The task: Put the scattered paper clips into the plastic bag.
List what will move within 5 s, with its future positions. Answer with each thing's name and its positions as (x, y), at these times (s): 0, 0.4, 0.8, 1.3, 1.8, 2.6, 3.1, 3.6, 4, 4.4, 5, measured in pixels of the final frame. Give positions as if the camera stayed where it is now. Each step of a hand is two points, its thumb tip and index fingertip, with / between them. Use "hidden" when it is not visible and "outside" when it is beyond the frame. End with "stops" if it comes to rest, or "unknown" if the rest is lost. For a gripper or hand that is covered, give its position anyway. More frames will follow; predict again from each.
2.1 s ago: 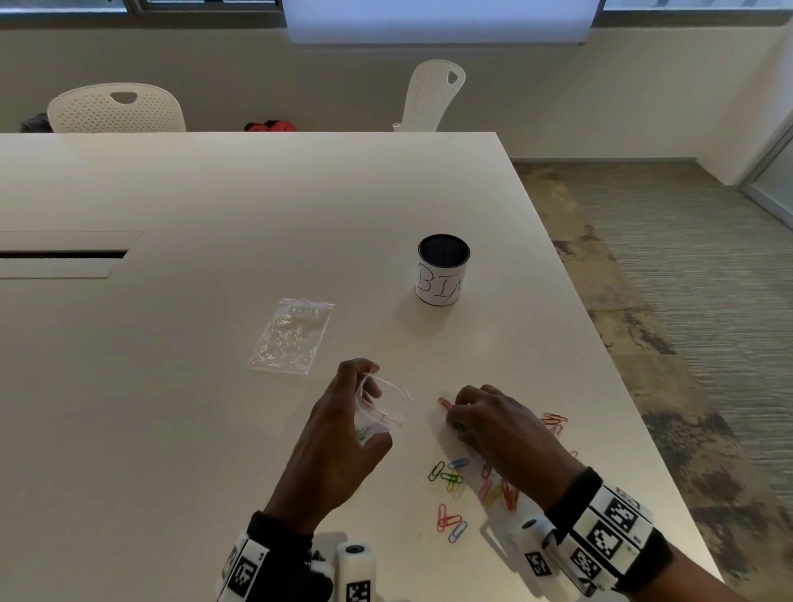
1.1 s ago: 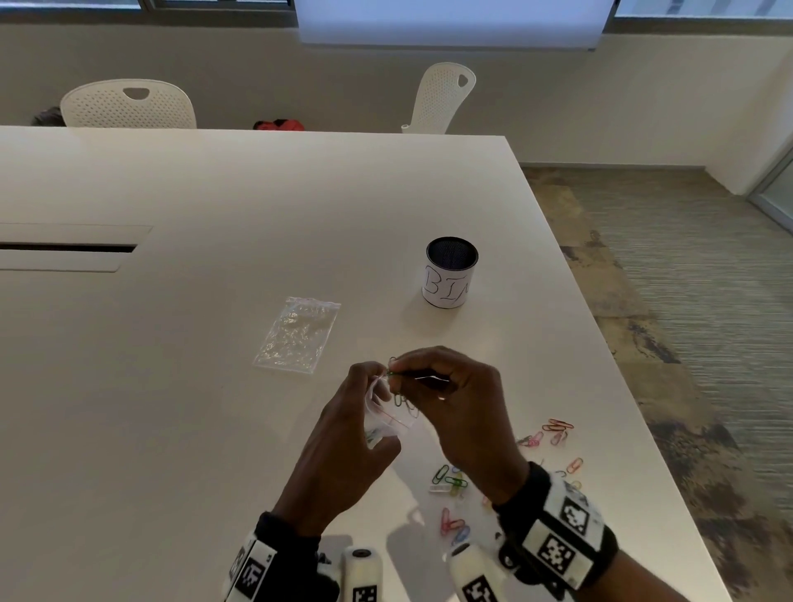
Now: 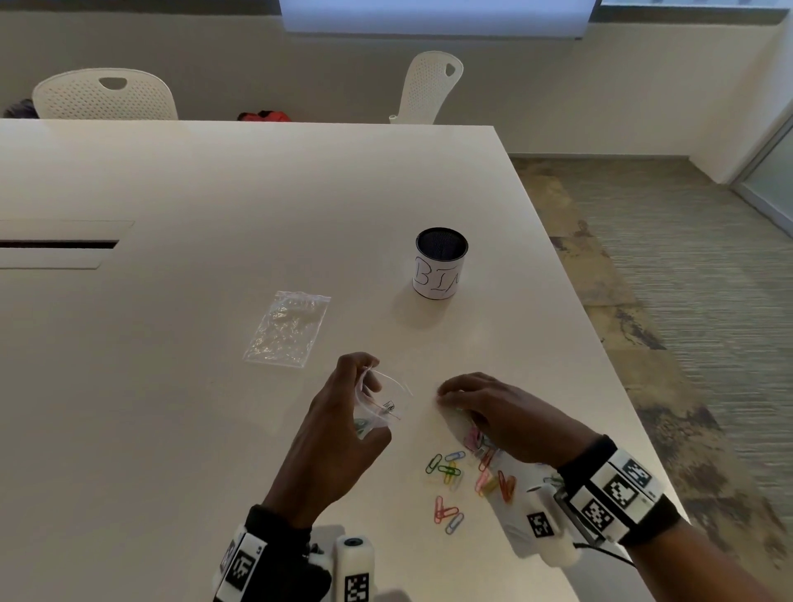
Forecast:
bunch of colored paper clips: (477, 459) (481, 460) (467, 461) (475, 453) (467, 459) (467, 459) (478, 438) (494, 443) (478, 448) (480, 440) (480, 436)
right hand: (466, 412)/(435, 396) (478, 473)/(447, 413) (458, 435)/(447, 428) (466, 418)/(462, 417) (414, 390)/(411, 380) (438, 460)/(423, 424) (442, 524)/(420, 501) (436, 500)/(424, 479) (458, 449)/(449, 427) (458, 457)/(443, 424) (470, 405)/(463, 400)

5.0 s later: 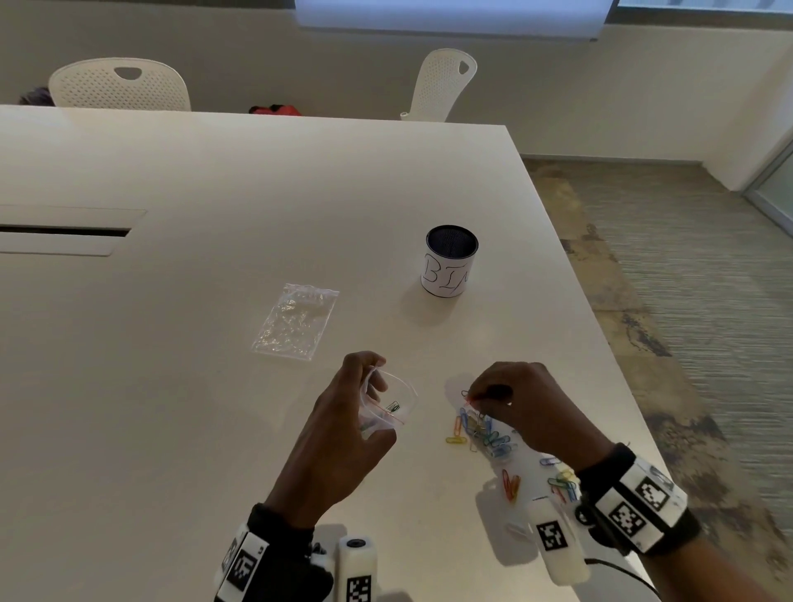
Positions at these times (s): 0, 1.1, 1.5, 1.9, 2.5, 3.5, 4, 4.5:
bunch of colored paper clips: (486, 434) (483, 434) (486, 437) (492, 433) (493, 442) (509, 468) stops
right hand: (476, 403)/(469, 398) (441, 371)/(431, 364) (465, 424)/(460, 403) (467, 439)/(461, 432) (476, 449)/(463, 435) (399, 390)/(389, 378) (461, 439)/(476, 381) (429, 442)/(447, 412)

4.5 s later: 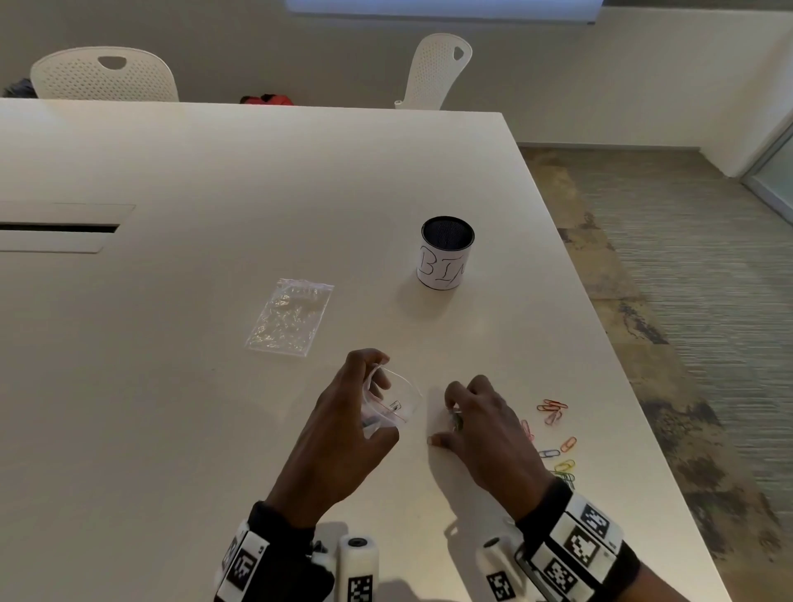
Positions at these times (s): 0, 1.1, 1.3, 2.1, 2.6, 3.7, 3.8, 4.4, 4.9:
clear zip bag with red seal line: (387, 402) (391, 404) (382, 410) (396, 404) (394, 408) (408, 426) (411, 426) (425, 416) (420, 418)
bunch of colored paper clips: (549, 444) (549, 444) (549, 444) (531, 445) (537, 458) (466, 423) (466, 421) (491, 436) (486, 434)
left hand: (391, 427)/(387, 364) (394, 424)/(390, 367) (393, 425)/(388, 370) (399, 429)/(401, 365) (395, 434)/(396, 370) (414, 450)/(416, 386) (417, 451)/(419, 385) (436, 438)/(431, 379) (426, 441)/(422, 380)
right hand: (427, 437)/(444, 407) (414, 376)/(411, 364) (389, 390)/(380, 381) (548, 462)/(552, 389) (546, 514)/(562, 427) (480, 428)/(474, 428) (485, 425)/(477, 426) (465, 400)/(457, 392) (517, 406)/(516, 387)

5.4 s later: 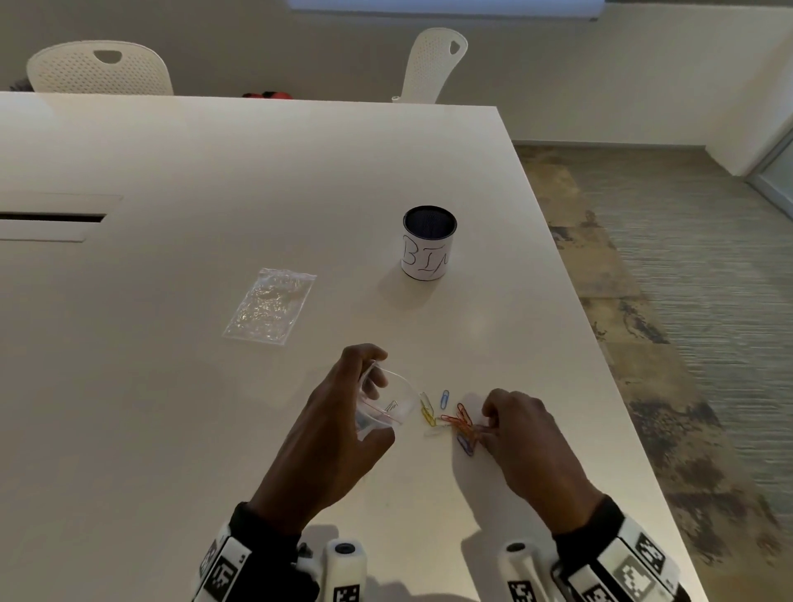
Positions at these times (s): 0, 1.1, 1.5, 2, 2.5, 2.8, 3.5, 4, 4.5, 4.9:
clear zip bag with red seal line: (384, 402) (382, 402) (382, 401) (377, 403) (381, 400) (380, 400) (376, 400) (379, 399) (373, 400) (322, 403)
bunch of colored paper clips: (456, 422) (426, 411) (444, 403) (424, 419) (446, 408) (430, 404) (421, 399) (443, 396) (423, 412) (439, 402)
left hand: (387, 431)/(385, 363) (385, 431)/(383, 361) (388, 428)/(384, 358) (393, 425)/(384, 361) (387, 428)/(383, 359) (389, 428)/(381, 359) (382, 427)/(376, 360) (387, 424)/(381, 358) (386, 424)/(372, 362) (333, 423)/(318, 359)
right hand: (477, 429)/(481, 413) (440, 405)/(436, 405) (455, 377)/(454, 376) (395, 390)/(381, 375) (446, 442)/(459, 393) (417, 419)/(432, 384) (444, 406)/(436, 418) (449, 370)/(448, 365) (393, 369)/(381, 361) (451, 423)/(454, 373)

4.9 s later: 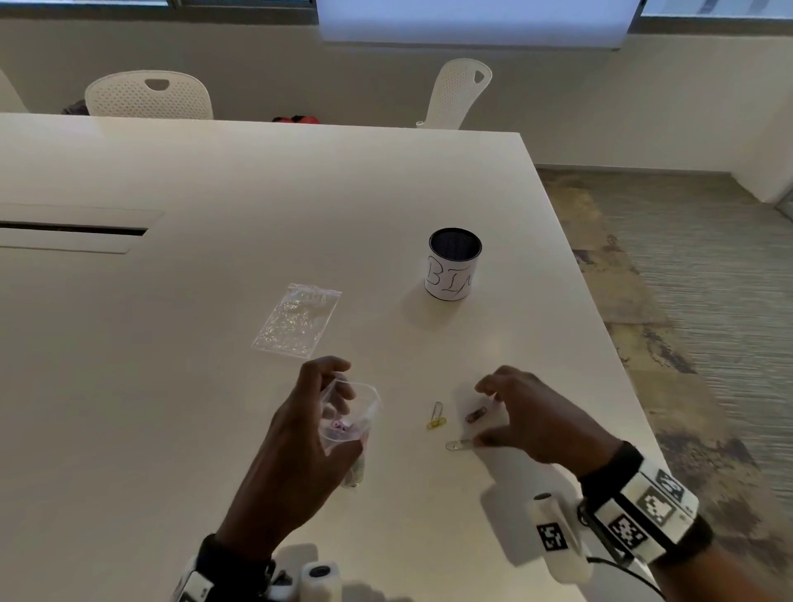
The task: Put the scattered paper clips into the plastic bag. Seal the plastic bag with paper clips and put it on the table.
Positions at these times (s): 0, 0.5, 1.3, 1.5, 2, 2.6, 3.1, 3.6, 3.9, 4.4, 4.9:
clear zip bag with red seal line: (348, 418) (346, 426) (361, 423) (361, 422) (368, 419) (363, 421) (364, 422) (363, 423) (362, 421) (358, 424) (332, 443)
bunch of colored paper clips: (461, 423) (437, 417) (432, 429) (439, 425) (461, 412) (461, 412) hidden hidden hidden (380, 404) (331, 491)
left hand: (358, 439)/(346, 374) (356, 447)/(346, 381) (368, 446)/(362, 383) (368, 446)/(362, 384) (371, 442)/(367, 379) (368, 445)/(361, 381) (369, 447)/(363, 383) (365, 449)/(361, 384) (365, 447)/(361, 382) (366, 448)/(349, 374) (361, 449)/(330, 368)
right hand: (474, 446)/(476, 394) (440, 433)/(435, 404) (433, 422)/(438, 428) (445, 406)/(453, 408) (425, 377)/(434, 372) (450, 383)/(461, 382) (448, 406)/(452, 402) (445, 420)/(452, 421) (455, 420)/(459, 424) (385, 393)/(393, 379) (333, 461)/(332, 431)

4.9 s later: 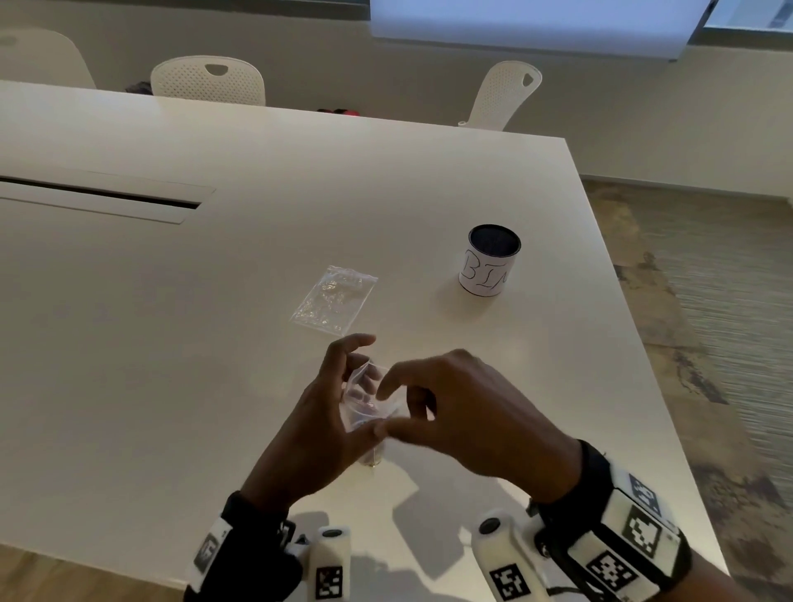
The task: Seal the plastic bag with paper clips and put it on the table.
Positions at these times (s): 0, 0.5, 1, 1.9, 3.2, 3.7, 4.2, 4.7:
clear zip bag with red seal line: (369, 410) (372, 412) (391, 406) (459, 394) (460, 420) stops
bunch of colored paper clips: (369, 449) (372, 435) (391, 427) (458, 402) (461, 443) stops
left hand: (393, 421)/(371, 341) (344, 357)/(372, 350) (374, 383)/(390, 376) (426, 380)/(434, 377) (441, 377)/(439, 379) (461, 378)/(459, 374) (463, 377)/(464, 375) (448, 377)/(444, 382)
right hand: (373, 423)/(372, 397) (401, 395)/(398, 397) (423, 395)/(423, 393) (504, 390)/(506, 366) (497, 376)/(500, 385) (483, 383)/(483, 380) (474, 381)/(476, 383) (485, 375)/(490, 381)

